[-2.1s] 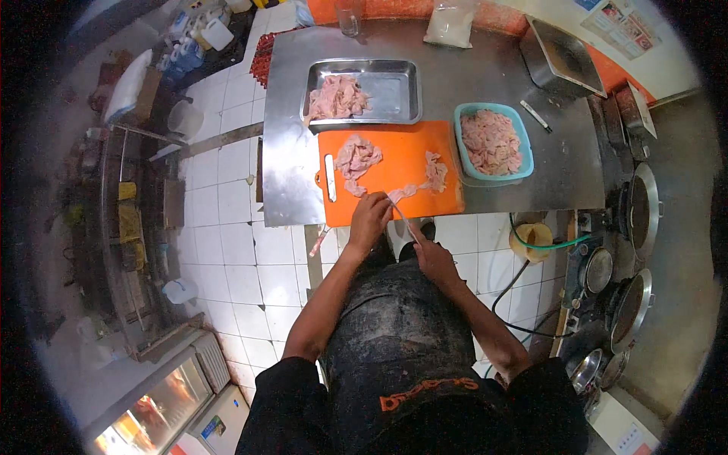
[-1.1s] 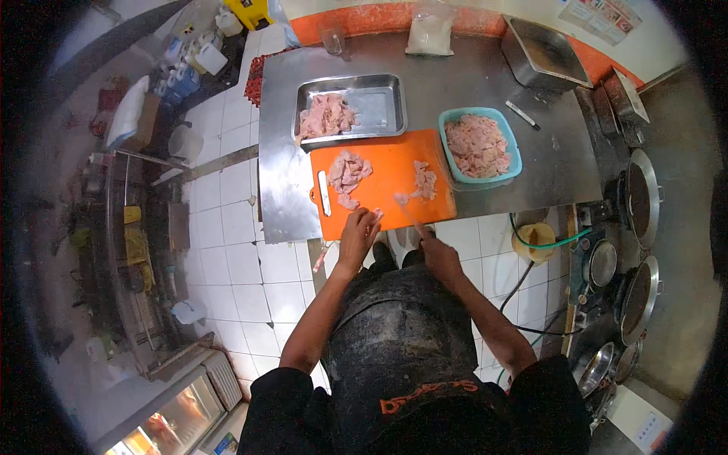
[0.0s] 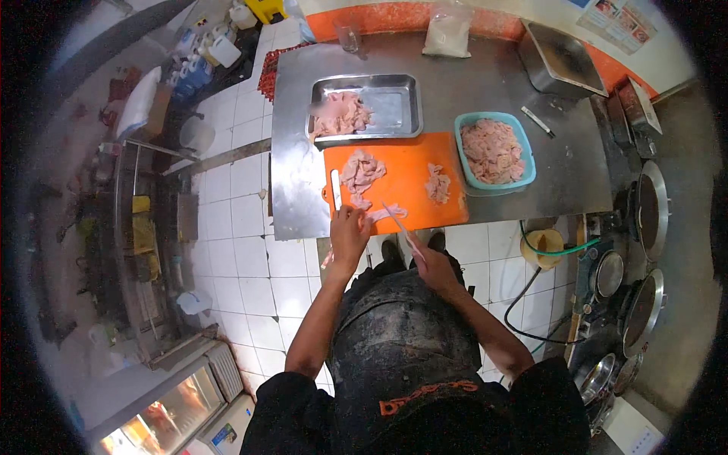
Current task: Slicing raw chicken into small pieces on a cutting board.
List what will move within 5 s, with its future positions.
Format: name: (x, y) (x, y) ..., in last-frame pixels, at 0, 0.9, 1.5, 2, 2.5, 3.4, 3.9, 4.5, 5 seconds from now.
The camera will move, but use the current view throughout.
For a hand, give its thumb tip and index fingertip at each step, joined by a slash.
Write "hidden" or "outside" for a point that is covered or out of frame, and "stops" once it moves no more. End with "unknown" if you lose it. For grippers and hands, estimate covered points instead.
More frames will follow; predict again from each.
pink-handled knife: (404, 232) (404, 241) (462, 204) (442, 208) (418, 223) (420, 211) (434, 212) (421, 221) (426, 213)
raw chicken strip: (383, 213) (391, 211) (429, 195) hidden hidden hidden hidden hidden hidden
raw chicken strip: (361, 201) (361, 201) (361, 201) (368, 204) (394, 208) (383, 209) (400, 203) stops
left hand: (368, 213)/(363, 207) (383, 218)/(384, 212) (420, 203)/(425, 194) (367, 198)/(366, 194) (393, 214)/(390, 206) (360, 214)/(353, 211) (392, 208)/(394, 199) (387, 206)/(386, 201) (383, 202)/(384, 195)
right hand: (414, 251)/(413, 227) (412, 265)/(411, 240) (463, 231)/(468, 210) (448, 230)/(447, 209) (428, 245)/(426, 222) (434, 237)/(432, 216) (439, 231)/(439, 210) (432, 244)/(429, 224) (434, 237)/(435, 215)

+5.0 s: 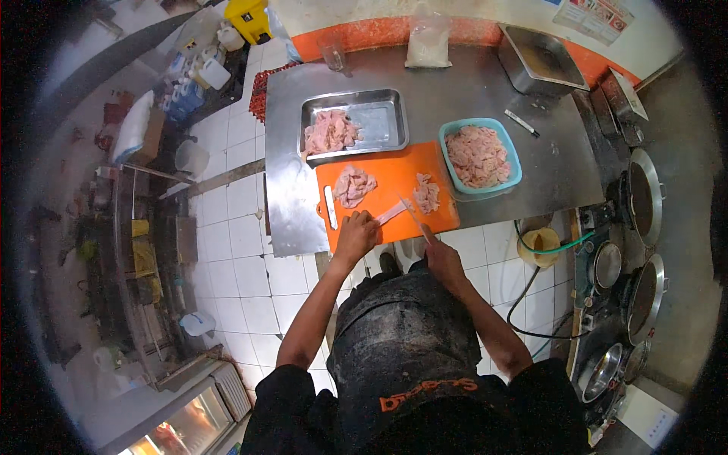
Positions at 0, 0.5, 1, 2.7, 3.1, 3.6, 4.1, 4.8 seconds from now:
pink-handled knife: (419, 222) (417, 230) (416, 231) (408, 217) (407, 220) (419, 236) (401, 237) (400, 233)
raw chicken strip: (390, 213) (404, 205) (402, 207) (404, 203) (398, 203) (407, 210) (397, 208) (400, 208)
left hand: (376, 214)/(376, 207) (402, 213)/(403, 205) (398, 209)/(399, 206) (401, 213)/(400, 211) (393, 210)/(392, 208) (396, 210)/(395, 201) (386, 221)/(386, 213) (384, 221)/(385, 215)
right hand: (429, 245)/(428, 223) (425, 253)/(424, 230) (422, 255)/(423, 230) (413, 239)/(415, 210) (413, 246)/(415, 218) (425, 267)/(423, 239) (406, 257)/(407, 230) (409, 256)/(407, 230)

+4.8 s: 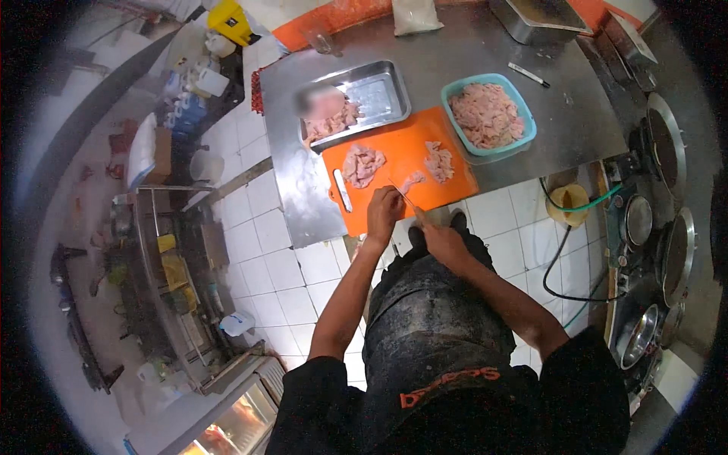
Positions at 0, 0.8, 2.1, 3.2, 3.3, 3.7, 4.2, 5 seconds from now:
pink-handled knife: (414, 208) (466, 179) (442, 184) (419, 199) (424, 198) (421, 196) (436, 186) (403, 200)
raw chicken strip: (411, 182) (421, 165) hidden hidden hidden hidden hidden hidden
long raw chicken strip: hidden hidden (394, 189) (355, 212) (362, 207) (366, 205) (357, 211) (361, 208)
left hand: (397, 198)/(397, 192) (421, 164)/(422, 153) (376, 185)/(374, 187) (392, 189)/(389, 185) (398, 185)/(397, 181) (399, 184)/(397, 182) (386, 185)/(385, 180) (393, 198)/(391, 193)
right hand: (428, 230)/(421, 203) (471, 203)/(473, 179) (450, 207)/(451, 182) (434, 217)/(425, 195) (436, 216)/(428, 193) (433, 214)/(427, 192) (440, 206)/(437, 183) (414, 218)/(406, 193)

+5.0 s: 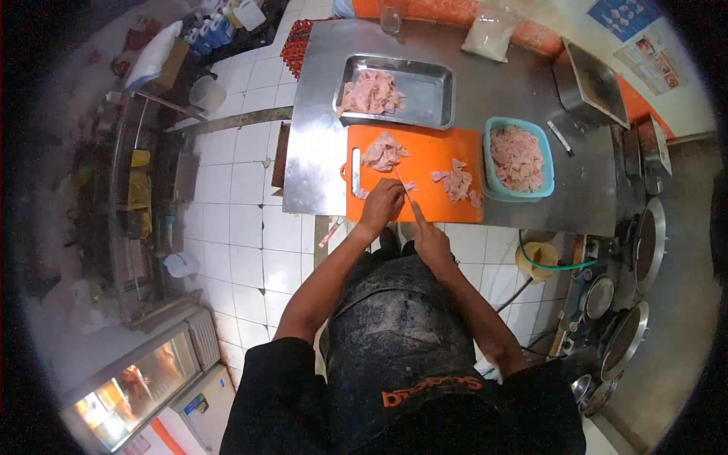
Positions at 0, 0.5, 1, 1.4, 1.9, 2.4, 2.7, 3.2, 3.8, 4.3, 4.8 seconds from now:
pink-handled knife: (412, 202) (438, 212) (439, 210) (431, 217) (419, 204) (421, 212) (426, 223) (430, 216) (428, 209) (430, 210) (420, 217)
long raw chicken strip: (366, 195) (398, 188) (410, 191) (421, 194) (419, 189) (423, 194) (421, 194) (413, 192) (417, 187) (413, 190) (414, 192)
left hand: (401, 197)/(401, 191) (398, 187)/(397, 179) (422, 197)/(421, 187) (411, 200)/(413, 192) (414, 205)/(415, 199) (415, 204)/(416, 197) (412, 206)/(413, 196) (406, 202)/(407, 193) (412, 195)/(411, 194) (407, 205)/(409, 196) (405, 205)/(403, 199)
right hand: (415, 223)/(417, 197) (438, 239)/(444, 218) (445, 234)/(449, 215) (436, 241)/(440, 217) (419, 225)/(424, 200) (422, 230)/(427, 208) (433, 245)/(437, 224) (433, 242)/(438, 219) (430, 231)/(436, 207) (435, 232)/(438, 207) (427, 242)/(430, 218)

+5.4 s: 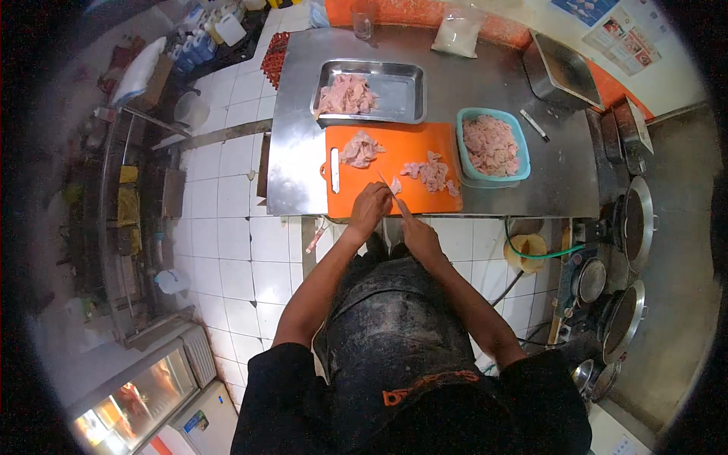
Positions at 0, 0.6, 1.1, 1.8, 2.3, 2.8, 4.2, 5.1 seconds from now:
pink-handled knife: (397, 199) (404, 217) (396, 208) (424, 209) (450, 194) (489, 225) (529, 202) (531, 213)
heap of small cut chicken pieces: (431, 173) (431, 173) (431, 173) (431, 173) (435, 172) (427, 181) (405, 179) hidden
left hand: (388, 200)/(389, 194) (386, 199)/(386, 195) (386, 198)/(385, 195) (385, 193)/(380, 190) (423, 180)/(418, 151) (433, 191)/(431, 179) (403, 180)/(403, 178) (454, 137)/(452, 124)
right hand: (404, 222)/(403, 196) (410, 237)/(409, 210) (403, 230)/(403, 203) (427, 232)/(428, 206) (454, 212)/(455, 191) (498, 250)/(498, 228) (526, 225)/(535, 208) (524, 232)/(534, 217)

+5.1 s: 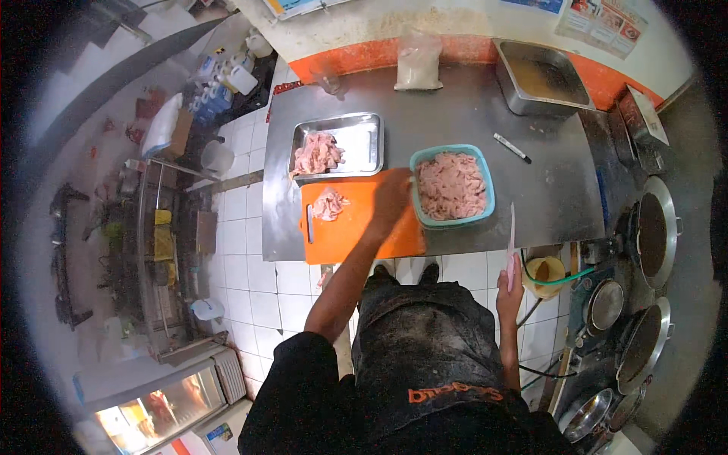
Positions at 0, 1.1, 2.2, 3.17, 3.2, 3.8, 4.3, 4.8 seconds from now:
pink-handled knife: (511, 247) (410, 235) (396, 251) (401, 257) (406, 256) (383, 249) (384, 244) (409, 244)
thin raw chicken strip: hidden (387, 222) (385, 223) (367, 227) (370, 227) (372, 229) (381, 228) (358, 236)
left hand: (413, 182)/(411, 169) (380, 224)/(376, 216) (380, 229)/(382, 225) (369, 234)/(369, 225) (367, 234)/(367, 226) (367, 236)/(368, 230) (375, 241)/(375, 234) (353, 240)/(351, 230)
right hand: (504, 268)/(515, 251) (413, 255)/(415, 239) (401, 274)/(402, 252) (410, 283)/(413, 262) (412, 284)/(415, 262) (388, 269)/(390, 247) (392, 268)/(392, 246) (409, 266)/(409, 243)

